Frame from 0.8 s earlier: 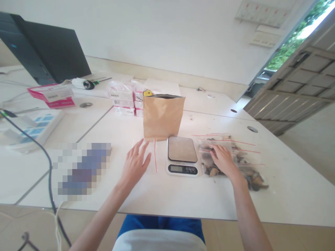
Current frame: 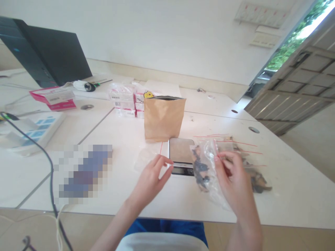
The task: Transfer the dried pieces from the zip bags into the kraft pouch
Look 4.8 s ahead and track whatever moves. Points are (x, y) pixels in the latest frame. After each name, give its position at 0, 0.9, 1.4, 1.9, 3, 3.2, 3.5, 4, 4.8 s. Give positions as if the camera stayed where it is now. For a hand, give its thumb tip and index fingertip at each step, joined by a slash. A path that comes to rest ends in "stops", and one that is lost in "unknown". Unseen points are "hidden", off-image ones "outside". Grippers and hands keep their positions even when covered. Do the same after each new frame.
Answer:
clear zip bag of dried pieces: (207, 167) (159, 162) (165, 170) (166, 167) (161, 145) (159, 140) (157, 139) stops
left hand: (170, 167)/(171, 165) (159, 167)/(167, 173) (166, 168)/(162, 181) (157, 161)/(151, 175) (147, 140)/(161, 141) (148, 137)/(160, 138) (148, 139)/(158, 138) (146, 138)/(154, 136) (147, 138)/(153, 137)
right hand: (213, 157)/(215, 157) (160, 173)/(165, 180) (164, 169)/(169, 177) (181, 159)/(183, 170) (169, 146)/(162, 146) (161, 144)/(155, 138) (155, 144)/(152, 136) (154, 139)/(152, 134) (157, 147)/(157, 147)

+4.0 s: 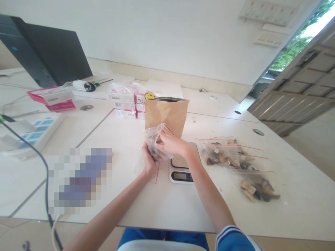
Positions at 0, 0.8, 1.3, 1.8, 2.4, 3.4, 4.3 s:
handful of dried brown pieces: hidden (160, 145) (160, 144) (165, 137) (171, 122) (174, 99) hidden
left hand: (148, 141)/(156, 140) (148, 142)/(154, 141) (149, 141)/(154, 143) (151, 141)/(157, 141) (151, 141)/(159, 140) (151, 142)/(159, 141) (154, 143)/(159, 141)
right hand: (156, 143)/(153, 138) (159, 152)/(158, 151) (163, 149)/(158, 149) (164, 145)/(163, 142) (174, 129)/(167, 122) (175, 104)/(167, 99) (174, 110)/(168, 100)

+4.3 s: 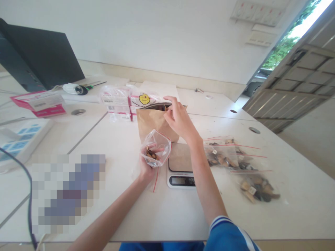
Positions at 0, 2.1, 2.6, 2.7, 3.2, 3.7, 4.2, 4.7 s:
clear zip bag of dried pieces: (155, 149) (151, 150) (154, 151) (154, 150) (154, 148) (155, 147) (163, 144) (157, 157)
handful of dried brown pieces: hidden hidden (151, 155) (152, 151) (162, 137) (173, 89) (161, 98) (161, 102)
left hand: (150, 147)/(155, 145) (148, 152)/(148, 147) (148, 150)/(148, 150) unknown
right hand: (168, 112)/(161, 102) (148, 160)/(146, 158) (154, 162)/(152, 160) (155, 159)/(151, 157) (162, 143)/(154, 138) (171, 89)/(167, 80) (161, 101)/(154, 99) (159, 101)/(155, 102)

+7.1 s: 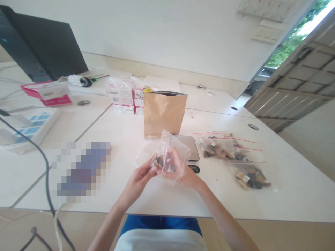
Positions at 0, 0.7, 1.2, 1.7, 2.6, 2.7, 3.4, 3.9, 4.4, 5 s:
clear zip bag of dried pieces: (170, 158) (172, 155) (168, 153) (149, 150) (162, 154) (162, 153) (158, 155) stops
handful of dried brown pieces: (161, 163) (162, 162) (170, 161) (178, 162) (186, 167) (186, 166) (175, 87) (164, 90) hidden hidden
left hand: (157, 166)/(160, 155) (153, 155)/(160, 153) (152, 153)/(153, 151) (137, 143)/(136, 139) (156, 153)/(164, 148) (161, 161)/(166, 150) (159, 165)/(161, 151) (159, 165)/(159, 150) (159, 165)/(161, 154) (155, 164)/(157, 155)
right hand: (160, 177)/(163, 158) (161, 168)/(164, 158) (165, 164)/(168, 157) (175, 161)/(177, 157) (185, 166)/(186, 164) (186, 164)/(186, 161) (171, 89)/(174, 83) (167, 94)/(162, 95) (165, 98)/(161, 99) (209, 138)/(207, 138)

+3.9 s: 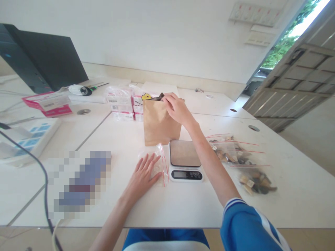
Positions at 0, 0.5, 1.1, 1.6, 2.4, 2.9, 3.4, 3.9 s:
clear zip bag of dried pieces: (223, 151) (223, 151) (215, 150) (202, 153) (162, 164) (166, 169) (166, 171) (164, 170)
left hand: (160, 172)/(159, 157) (160, 172)/(161, 161) (156, 171)/(157, 162) (155, 169)/(158, 165) (160, 164)/(167, 168) (161, 162)/(164, 178) (164, 167)/(165, 185) (155, 163)/(155, 182)
right hand: (165, 101)/(161, 102) (163, 105)/(159, 106) (209, 142)/(208, 142) unknown

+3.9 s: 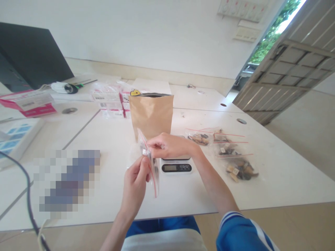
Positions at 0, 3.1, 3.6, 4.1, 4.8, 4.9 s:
clear zip bag of dried pieces: (150, 163) (155, 153) (155, 150) (155, 149) stops
handful of dried brown pieces: hidden (160, 159) (162, 145) (166, 87) (153, 93) (153, 93)
left hand: (141, 157)/(142, 175) (152, 148)/(154, 150) (154, 146)/(156, 146) (152, 148)/(155, 148) (150, 146)/(153, 146) unknown
right hand: (153, 150)/(163, 148) (160, 165)/(159, 164) (162, 152)/(155, 145) (158, 89)/(159, 75) (149, 95)/(147, 88) (150, 95)/(148, 89)

